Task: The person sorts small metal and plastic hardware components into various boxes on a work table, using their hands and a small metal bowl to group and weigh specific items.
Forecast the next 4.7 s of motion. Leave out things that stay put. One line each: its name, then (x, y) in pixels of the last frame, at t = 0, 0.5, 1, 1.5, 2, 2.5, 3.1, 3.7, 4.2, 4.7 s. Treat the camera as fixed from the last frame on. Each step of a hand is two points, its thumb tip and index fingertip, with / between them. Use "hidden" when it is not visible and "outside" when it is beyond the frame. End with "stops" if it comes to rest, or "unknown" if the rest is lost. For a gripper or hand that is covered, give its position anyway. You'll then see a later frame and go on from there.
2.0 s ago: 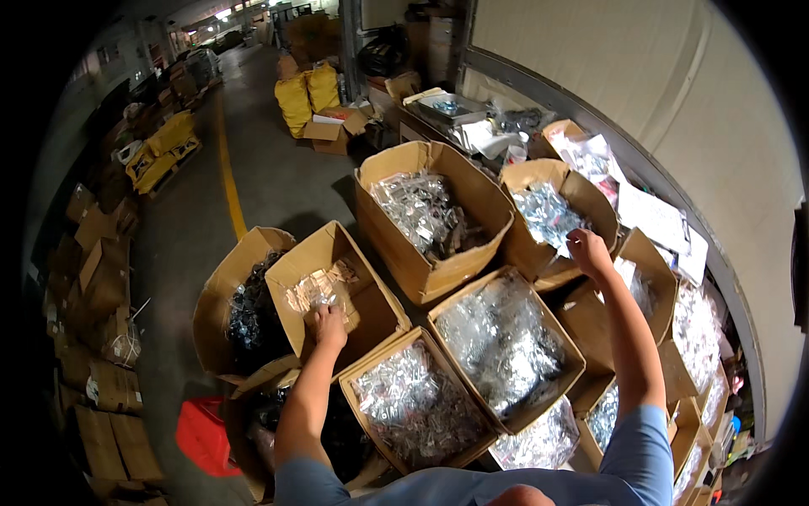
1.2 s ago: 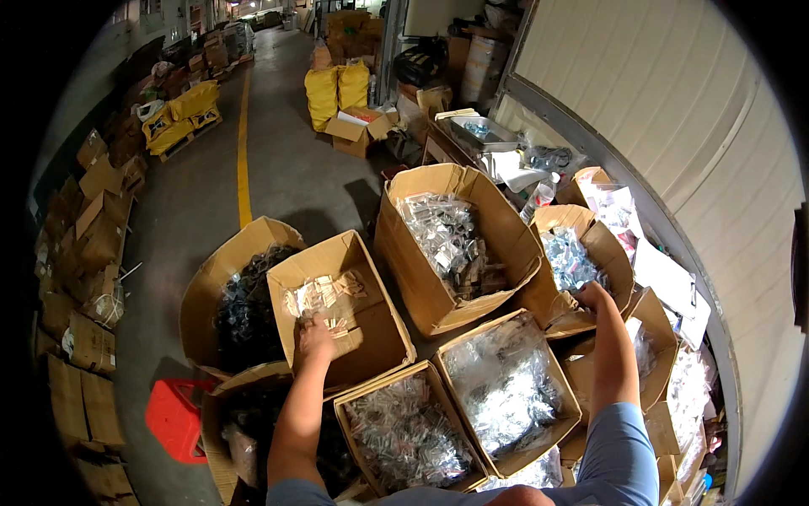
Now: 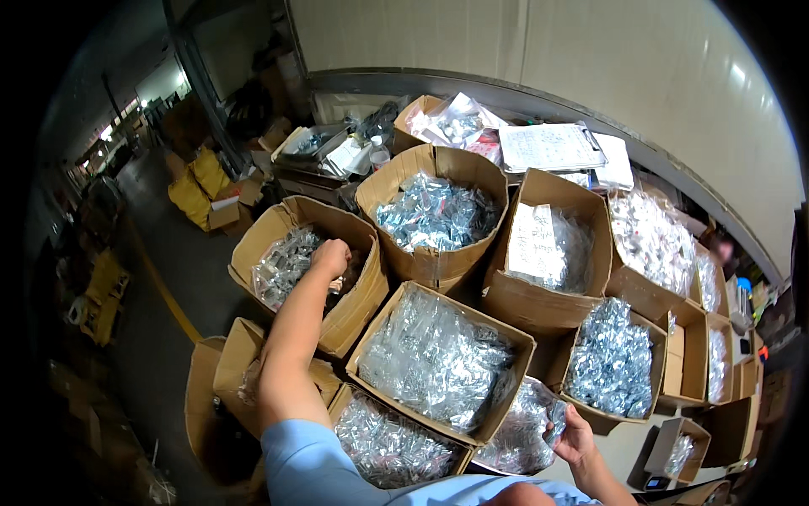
small open cardboard tray: (678, 452) (678, 452) (678, 452) (678, 452) (678, 452) (678, 452) (678, 452) (678, 452) (678, 452) (713, 443)
clear packet of wooden dowels: (342, 323) (400, 328) (667, 443) (669, 467) (669, 467) (669, 467) (669, 467) (669, 467) (669, 467) (700, 465)
small packet of bluish metal parts: (555, 423) (587, 438) (682, 454) (682, 458) (682, 458) (682, 458) (682, 458) (682, 458) (682, 458) (704, 453)
clear packet of silver hardware: (341, 272) (432, 296) (683, 438) hidden hidden hidden hidden hidden hidden hidden
bunch of assorted hardware packets: (679, 454) (679, 454) (679, 454) (679, 454) (679, 454) (679, 454) (679, 454) (679, 454) (679, 454) (712, 447)
left hand: (342, 258)/(345, 257) (418, 283)/(420, 283) (683, 430)/(683, 431) (617, 448)/(626, 434) (610, 453)/(617, 438) (610, 453)/(617, 438) (611, 455)/(617, 440) (606, 453)/(613, 439) (634, 437)/(631, 432) (704, 421)/(687, 414)
right hand: (570, 408)/(564, 405) (603, 436)/(603, 421) (688, 458)/(695, 453) (689, 499)/(693, 497) (695, 487)/(700, 485) (696, 487)/(701, 484) (688, 491)/(695, 488) (695, 484)/(699, 482) (691, 474)/(683, 476) (722, 465)/(716, 449)

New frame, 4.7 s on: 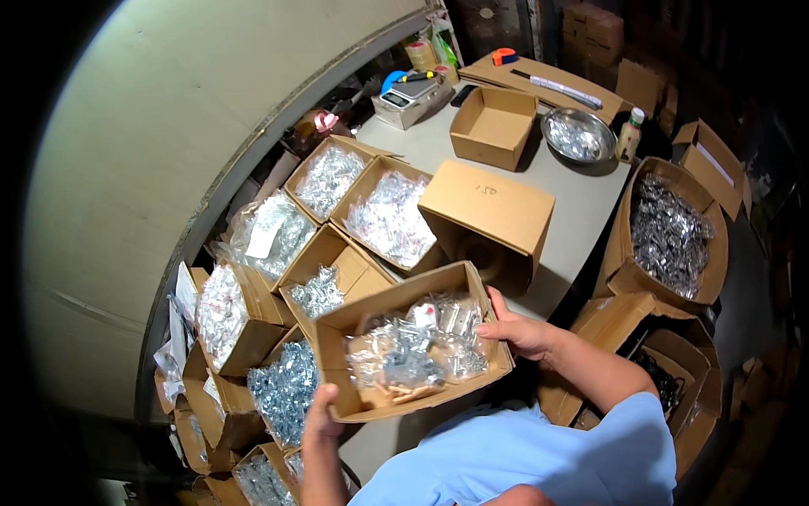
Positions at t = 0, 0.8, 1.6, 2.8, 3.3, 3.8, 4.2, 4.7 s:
small open cardboard tray: (411, 342) (510, 96) (420, 168) (448, 361) (460, 340) (461, 332) (450, 344) (471, 395)
stainless steel bowl: (578, 135) (578, 135) (578, 135) (584, 182) (601, 204) (651, 220) (565, 292) (400, 328)
bunch of assorted hardware packets: (417, 347) (500, 112) hidden (496, 135) stops
pile of clear bags of screws and dowels: (575, 138) (575, 138) (575, 138) (578, 185) (597, 206) (646, 226) (572, 301) (402, 337)
left hand: (331, 382)/(349, 367) (430, 407)/(418, 404) (340, 262)/(358, 234) (407, 395)/(416, 388) (392, 390)/(400, 381) (408, 365)/(403, 355) (407, 373)/(395, 363) (375, 391)/(373, 362)
right hand: (479, 323)/(475, 291) (511, 104)/(522, 75) (506, 89)/(489, 83) (588, 210)/(590, 212) (610, 233)/(607, 228) (684, 301)/(677, 287) (624, 374)/(614, 354) (463, 360)/(457, 343)

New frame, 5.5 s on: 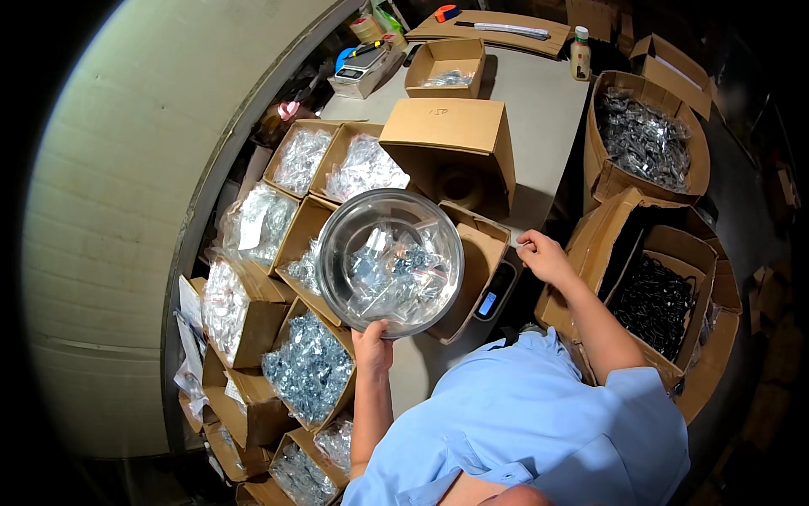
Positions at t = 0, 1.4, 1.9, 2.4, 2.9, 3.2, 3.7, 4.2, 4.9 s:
small open cardboard tray: (473, 268) (473, 268) (473, 268) (473, 268) (473, 268) (473, 268) (473, 268) (416, 291) (337, 312)
stainless steel bowl: (389, 263) (424, 262) (375, 265) (333, 284) (332, 282) (329, 285) (316, 309) (312, 328) (346, 338)
pile of clear bags of screws and dowels: (397, 273) (432, 274) (454, 275) (454, 275) (454, 275) (454, 275) (454, 275) (457, 274) (412, 256)
left hand: (384, 322)/(373, 299) (398, 312)/(378, 279) (367, 321)/(348, 315) (355, 335)/(355, 328) (356, 335)/(350, 325) (355, 338)/(345, 327) (347, 358)/(339, 349) (345, 371)/(343, 365) (375, 384)/(352, 376)
right hand: (519, 249)/(521, 243) (520, 259)/(522, 251) (521, 258)/(524, 250) (522, 257)/(524, 249) (524, 257)/(526, 248) (528, 245)/(530, 239) (505, 208)/(514, 218) (496, 204)/(495, 216) (511, 222)/(488, 192)

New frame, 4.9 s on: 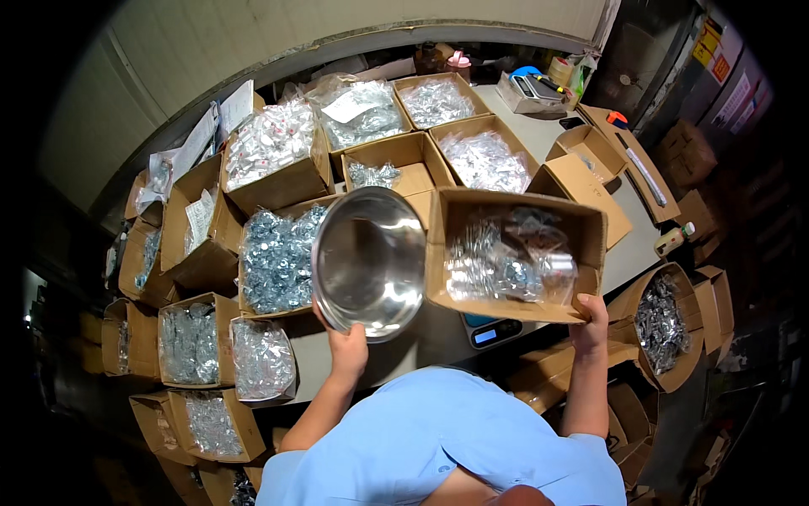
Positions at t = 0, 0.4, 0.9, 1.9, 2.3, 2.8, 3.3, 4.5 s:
small open cardboard tray: (516, 256) (487, 243) (502, 233) (501, 270) (485, 275) (495, 276) stops
stainless steel bowl: (369, 264) (445, 287) (444, 279) (338, 304) (354, 311) (406, 299) (418, 302) (651, 210)
pile of clear bags of screws and dowels: (512, 259) (448, 282) (444, 284) (331, 313) (354, 322) (398, 308) (418, 310) (658, 210)
left hand: (357, 323)/(340, 299) (429, 325)/(433, 301) (422, 327)/(427, 302) (313, 364)/(309, 337) (315, 362)/(313, 334) (362, 348)/(364, 321) (380, 349)/(381, 317) (483, 274)/(489, 223)
right hand: (580, 298)/(574, 266) (546, 311)/(589, 244) (560, 329)/(613, 286) (546, 307)/(572, 278) (531, 296)/(542, 281) (440, 338)/(446, 332) (475, 313)/(474, 318) (672, 279)/(661, 262)

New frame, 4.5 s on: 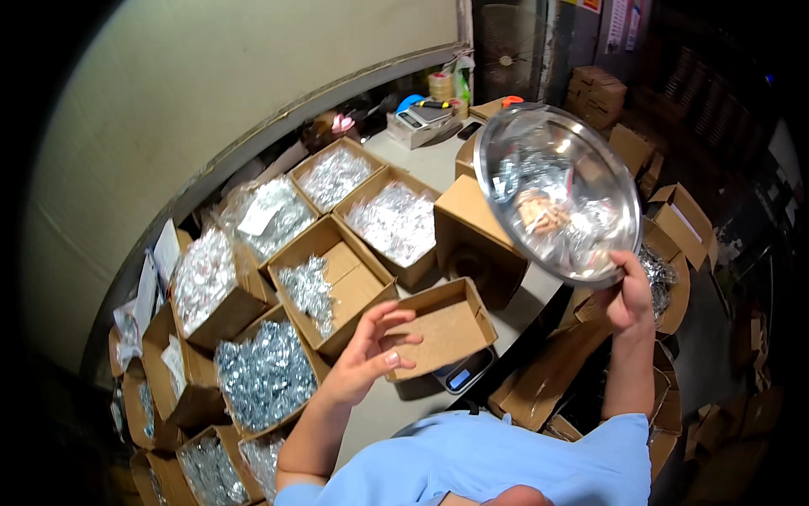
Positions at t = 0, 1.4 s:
left hand: (394, 356)/(389, 300) (380, 487)/(365, 476)
right hand: (609, 252)/(592, 239) (450, 224)/(477, 197)

